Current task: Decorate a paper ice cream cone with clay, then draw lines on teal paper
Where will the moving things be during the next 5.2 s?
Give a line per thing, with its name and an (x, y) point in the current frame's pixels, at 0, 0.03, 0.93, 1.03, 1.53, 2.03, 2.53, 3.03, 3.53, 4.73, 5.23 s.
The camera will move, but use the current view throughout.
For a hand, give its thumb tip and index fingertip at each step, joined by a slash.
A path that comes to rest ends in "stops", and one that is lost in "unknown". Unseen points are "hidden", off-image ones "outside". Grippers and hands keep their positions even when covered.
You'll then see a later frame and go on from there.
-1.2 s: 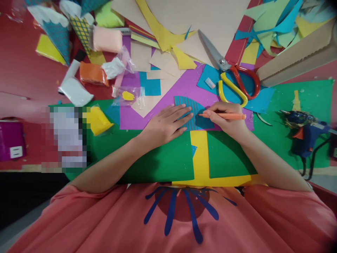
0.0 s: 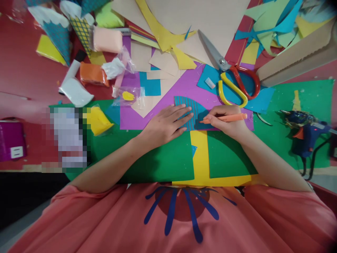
orange marker pen: (224, 119) (224, 119) (224, 122) (224, 122) (230, 118) (224, 112) (224, 111) (223, 111) (223, 112) stops
right hand: (204, 117)/(207, 124) (204, 117)/(208, 125) (204, 121)/(211, 128) (204, 122)/(212, 129) (207, 116)/(211, 125) (209, 105)/(206, 109) (207, 105)/(205, 109) (206, 106)/(205, 109) (207, 108)/(205, 112) (206, 112)/(206, 120) (206, 110)/(205, 115)

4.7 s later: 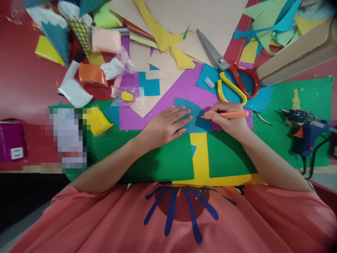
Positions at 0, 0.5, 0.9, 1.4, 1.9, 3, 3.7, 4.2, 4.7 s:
orange marker pen: (224, 115) (223, 114) (224, 115) (224, 116) (225, 117) (225, 120) (227, 109) (223, 109) (224, 109)
right hand: (205, 112)/(206, 119) (205, 110)/(204, 115) (206, 111)/(205, 117) (205, 112)/(206, 120) (206, 114)/(207, 122) (205, 120)/(210, 128) (210, 102)/(208, 107) (207, 104)/(205, 105) (207, 104)/(204, 107)

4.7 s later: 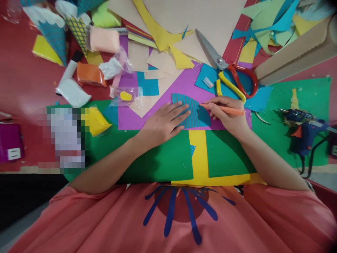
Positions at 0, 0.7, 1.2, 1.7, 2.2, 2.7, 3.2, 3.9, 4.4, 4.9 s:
orange marker pen: (223, 109) (223, 110) (225, 111) (225, 113) (225, 114) (225, 116) (225, 117) (224, 119) (224, 119) (227, 109)
right hand: (206, 104)/(203, 106) (206, 105)/(205, 111) (207, 106)/(205, 113) (205, 108)/(206, 119) (205, 111)/(207, 120) (206, 114)/(206, 123) (207, 115)/(207, 125) (206, 119)/(210, 129) (207, 118)/(209, 128) (209, 103)/(207, 106)

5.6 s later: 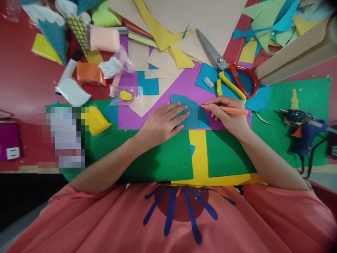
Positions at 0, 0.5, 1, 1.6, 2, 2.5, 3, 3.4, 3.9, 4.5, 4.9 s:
orange marker pen: (224, 110) (226, 111) (226, 112) (231, 110) (225, 113) (225, 115) (225, 117) (228, 110) stops
right hand: (206, 105)/(205, 108) (207, 107)/(206, 113) (207, 110)/(207, 117) (212, 103)/(208, 111) (207, 108)/(206, 115) (207, 113)/(207, 122) (207, 117)/(208, 125) (207, 103)/(207, 107) (205, 104)/(206, 108) (205, 105)/(206, 110) (207, 108)/(207, 114)

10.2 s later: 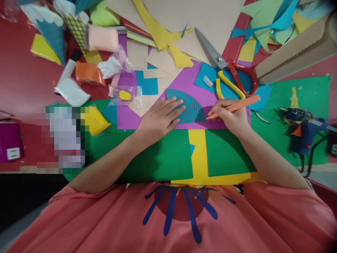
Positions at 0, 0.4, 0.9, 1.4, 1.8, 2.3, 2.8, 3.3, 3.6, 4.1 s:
orange marker pen: (233, 108) (232, 106) (229, 106) (224, 105) (223, 105) (223, 106) (222, 108) (229, 104) (232, 104) (224, 105)
striped teal paper cutout: (185, 108) (182, 107) (181, 106) (180, 106) (180, 106) (180, 106) (181, 106) (179, 108) (182, 120) (185, 122)
left hand: (179, 120)/(186, 109) (174, 115)/(182, 109) (189, 124)/(196, 116) (187, 124)/(195, 116) (187, 123)/(195, 116) (187, 123)/(196, 117) (188, 124)/(195, 116) (188, 125)/(196, 116) (184, 124)/(191, 109) (185, 126)/(191, 113)
right hand: (207, 106)/(210, 117) (208, 102)/(206, 107) (204, 103)/(209, 108) (201, 102)/(210, 112) (202, 104)/(212, 112) (200, 105)/(212, 113) (202, 111)/(211, 117) (204, 102)/(212, 114) (210, 97)/(207, 105) (205, 101)/(207, 102)

